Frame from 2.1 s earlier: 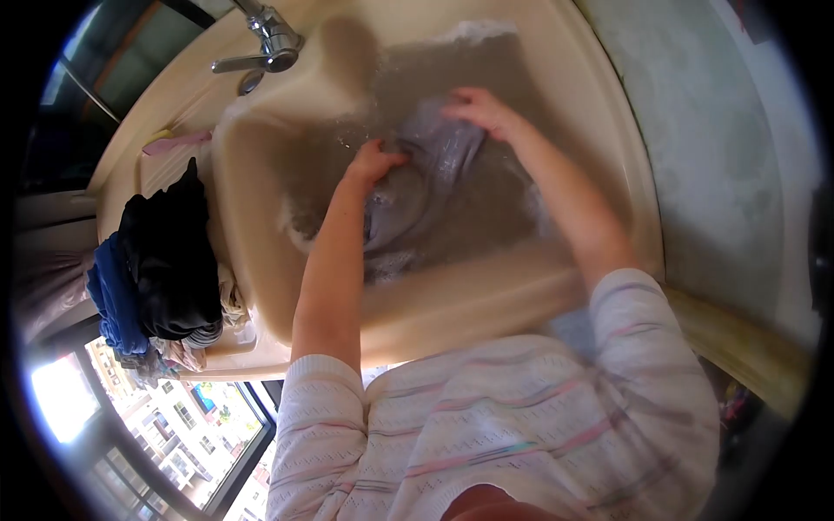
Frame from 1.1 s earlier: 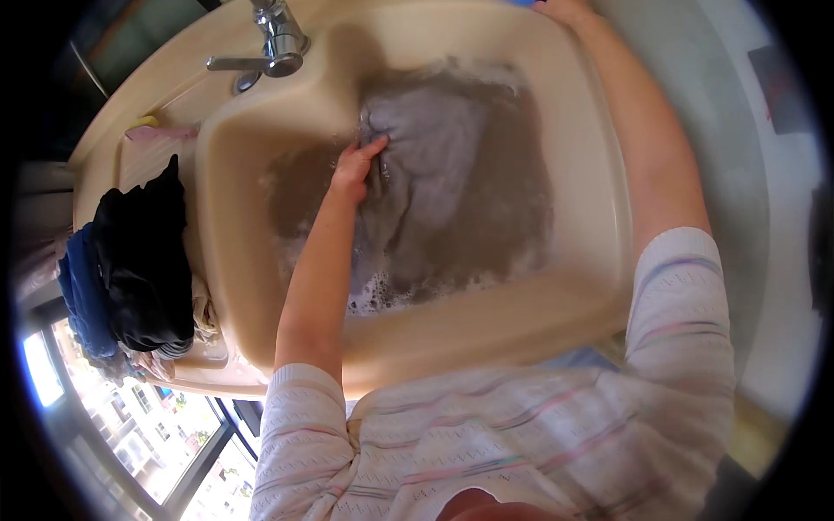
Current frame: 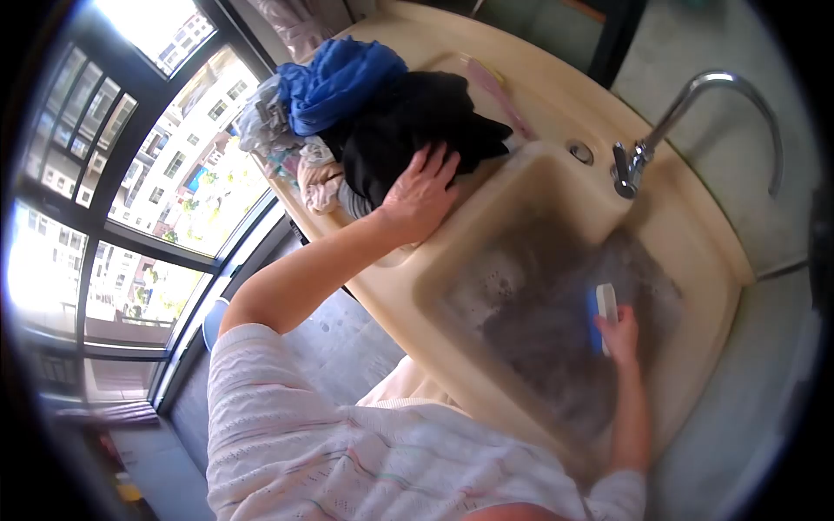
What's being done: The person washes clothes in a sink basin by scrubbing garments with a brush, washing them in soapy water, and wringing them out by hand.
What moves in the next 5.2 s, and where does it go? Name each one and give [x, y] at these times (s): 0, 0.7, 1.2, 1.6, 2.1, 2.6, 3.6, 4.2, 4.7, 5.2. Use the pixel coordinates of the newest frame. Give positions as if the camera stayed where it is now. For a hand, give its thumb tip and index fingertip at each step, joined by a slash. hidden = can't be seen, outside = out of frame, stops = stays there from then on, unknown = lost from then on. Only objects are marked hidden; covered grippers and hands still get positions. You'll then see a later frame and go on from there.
blue and white scrub brush: [603, 318] [528, 227] [549, 283] hidden hidden hidden hidden [536, 276] stops
pile of mixed clothes: [365, 124] [323, 112] [333, 114] [297, 109] [313, 91] [329, 83] [330, 81] [299, 84] [297, 88] [302, 82]
pale pink garment: [317, 180] [312, 190] [303, 161] [314, 157] [329, 153] [395, 112] [382, 103] [377, 64] [340, 27] [382, 18]
left hand: [442, 202]/[457, 182] [346, 139]/[372, 115] [358, 166]/[385, 144] [322, 158]/[320, 119] [316, 60]/[319, 32] [349, 43]/[328, 26] [356, 46]/[334, 28] [348, 46]/[330, 22] [347, 70]/[340, 43] unknown
right hand: [598, 319]/[615, 311] [562, 221]/[529, 204] [551, 277]/[576, 269] [443, 128]/[418, 146] [414, 53]/[411, 60] [441, 10]/[457, 13] [406, 18]/[421, 10] [390, 62]/[399, 54] outside unknown

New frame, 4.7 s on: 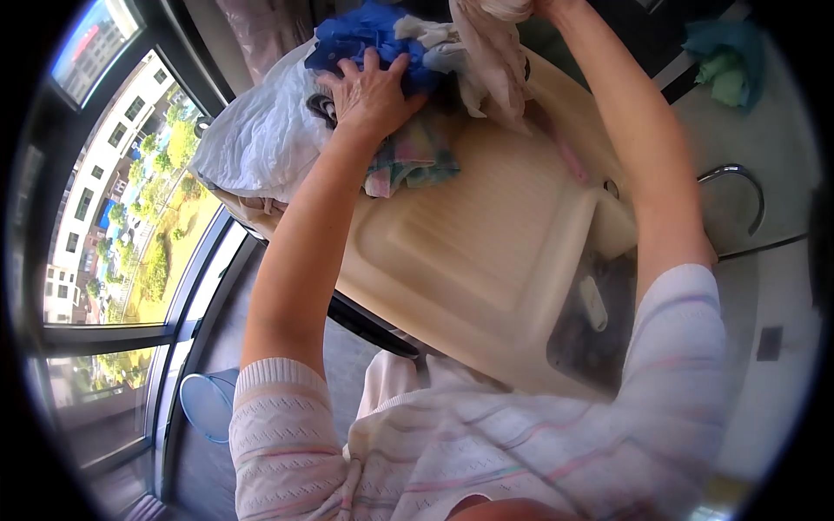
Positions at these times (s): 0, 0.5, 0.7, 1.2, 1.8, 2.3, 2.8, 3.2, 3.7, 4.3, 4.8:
blue and white scrub brush: [593, 303] [593, 303] [593, 303] [593, 303] [593, 303] hidden hidden hidden hidden hidden [610, 302]
pile of mixed clothes: [332, 117] [335, 108] [336, 104] [341, 106] [353, 101] [350, 109] [350, 109] [343, 113] [338, 103] [362, 100] [340, 97]
pale pink garment: [493, 55] [473, 35] [468, 30] [444, 43] [434, 24] stops
pink long-handled brush: [558, 141] [558, 141] [558, 141] [555, 135] [551, 129] [545, 96] stops

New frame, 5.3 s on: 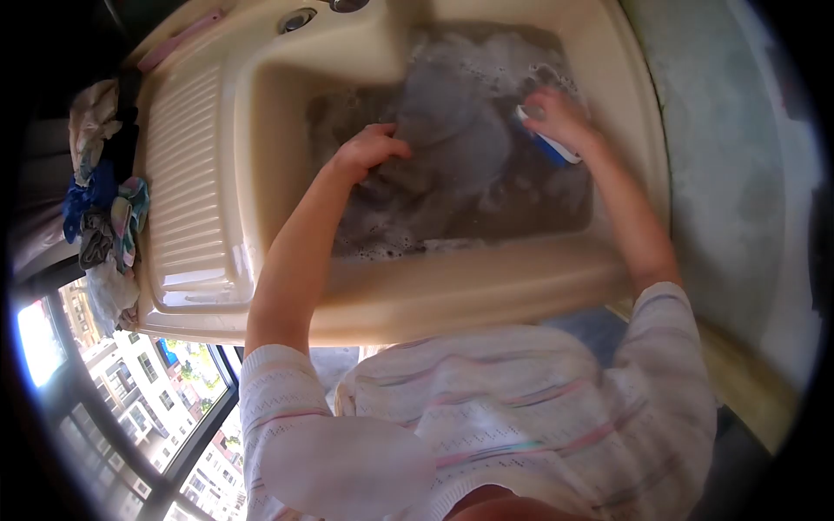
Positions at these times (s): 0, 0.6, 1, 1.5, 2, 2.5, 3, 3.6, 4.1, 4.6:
gray garment: [437, 137] [389, 182] [377, 175] [207, 176] [169, 206] [161, 218] [180, 203] [187, 215] [183, 199] [180, 202]
blue and white scrub brush: [549, 135] [538, 128] [538, 128] [538, 128] [538, 128] [544, 115] [521, 149] [140, 206] [151, 153] [157, 104]
left hand: [405, 152]/[405, 140] [364, 217]/[363, 197] [300, 269]/[315, 210] [161, 226]/[155, 208] [159, 226]/[154, 210] [213, 285]/[211, 262] [202, 237]/[194, 208] [194, 261]/[194, 223] [188, 241]/[190, 229] [188, 243]/[191, 242]
right hand: [526, 125]/[523, 97] [437, 164]/[427, 164] [438, 148]/[425, 135] [199, 65]/[201, 42] [261, 220]/[251, 206] [530, 124]/[546, 101] [514, 142]/[516, 123] [165, 194]/[157, 165] [177, 149]/[170, 124] [178, 99]/[178, 75]

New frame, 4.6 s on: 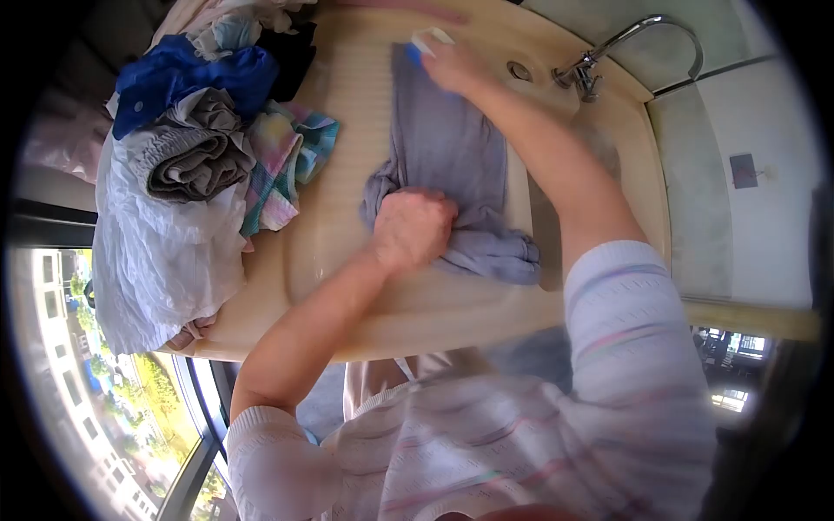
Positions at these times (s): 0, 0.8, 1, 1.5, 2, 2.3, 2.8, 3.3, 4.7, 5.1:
gray garment: [447, 169] [444, 165] [445, 173] [451, 177] [444, 161] [445, 171] [438, 182] [433, 190] [451, 183] [457, 158]
blue and white scrub brush: [430, 52] [402, 44] [405, 88] [406, 116] [425, 61] [424, 102] [486, 82] [451, 94] [446, 93] [452, 81]
left hand: [443, 219]/[445, 218] [445, 213]/[447, 214] [444, 216]/[447, 217] [443, 211]/[447, 212] [441, 209]/[445, 210] [443, 210]/[447, 211] [421, 96]/[413, 95] [381, 87]/[375, 81] [395, 124]/[387, 126] [390, 113]/[383, 117]
right hand: [424, 63]/[421, 40] [398, 63]/[391, 41] [407, 101]/[391, 73] [408, 118]/[395, 89] [421, 80]/[414, 55] [432, 106]/[418, 73] [479, 98]/[474, 72] [438, 84]/[440, 60] [439, 101]/[442, 76] [441, 88]/[444, 68]

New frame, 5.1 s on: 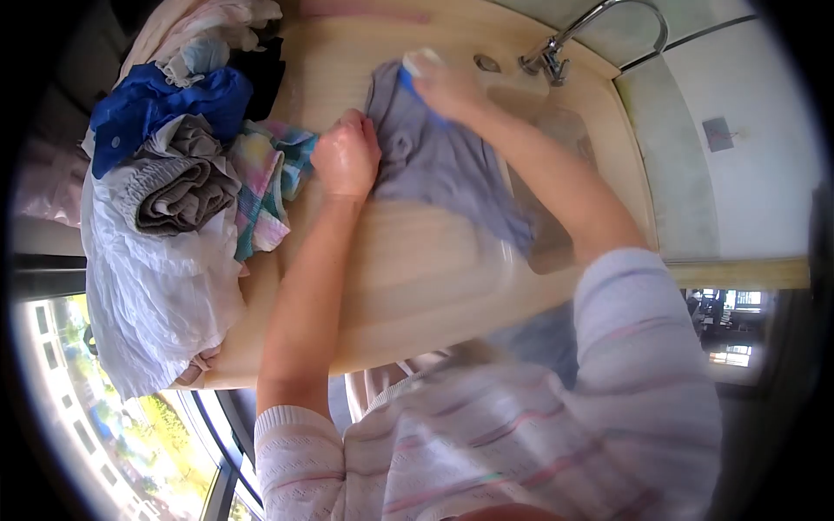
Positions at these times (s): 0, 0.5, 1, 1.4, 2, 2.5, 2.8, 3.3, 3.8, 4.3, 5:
gray garment: [437, 156] [441, 168] [429, 215] [444, 199] [437, 188] [435, 185] [434, 184] [432, 178] [441, 177] [488, 183] [442, 202]
blue and white scrub brush: [424, 81] [477, 161] [405, 136] [404, 118] [399, 75] [403, 58] [398, 92] [406, 55] [516, 241] [568, 72] [500, 176]
left hand: [366, 120]/[360, 124] [442, 212]/[425, 194] [433, 237]/[425, 191] [457, 214]/[440, 172] [425, 235]/[409, 184] [422, 235]/[407, 184] [422, 233]/[407, 181] [418, 233]/[405, 182] [399, 191]/[394, 176] [448, 249]/[434, 261] [390, 225]/[391, 234]
right hand: [412, 89]/[413, 69] [466, 164]/[455, 130] [407, 141]/[389, 105] [398, 111]/[382, 83] [385, 79]/[377, 54] [388, 63]/[382, 38] [388, 102]/[377, 75] [387, 60]/[385, 35] [528, 258]/[513, 210] [557, 70]/[542, 48] [508, 196]/[473, 153]

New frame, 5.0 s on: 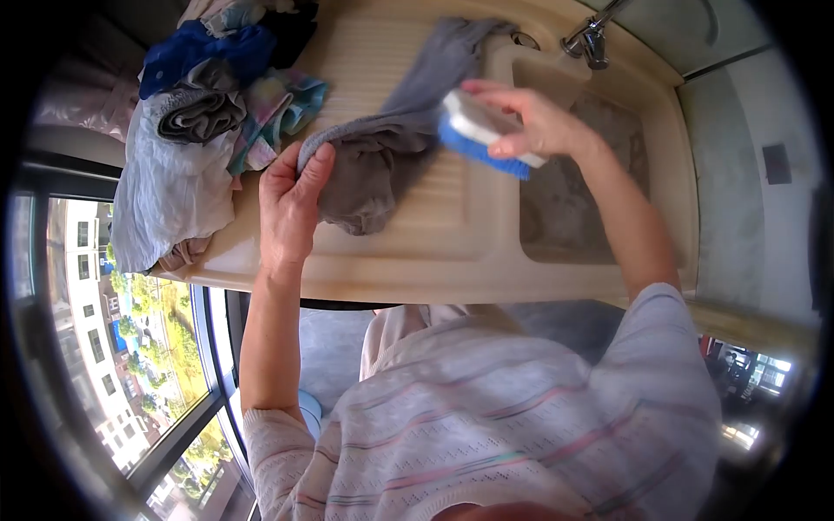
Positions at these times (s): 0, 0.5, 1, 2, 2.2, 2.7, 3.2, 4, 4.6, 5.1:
gray garment: [391, 137] [344, 94] [374, 109] [418, 133] [421, 132] [414, 132] [410, 131] [425, 147] [415, 130] [417, 130]
blue and white scrub brush: [487, 133] [465, 56] [455, 43] [440, 24] [373, 110] [378, 81] [390, 38] [382, 91] [391, 34] [384, 22]
left hand: [329, 147]/[337, 160] [291, 28]/[319, 26] unknown
right hand: [489, 153]/[465, 108] [468, 72]/[450, 33] unknown

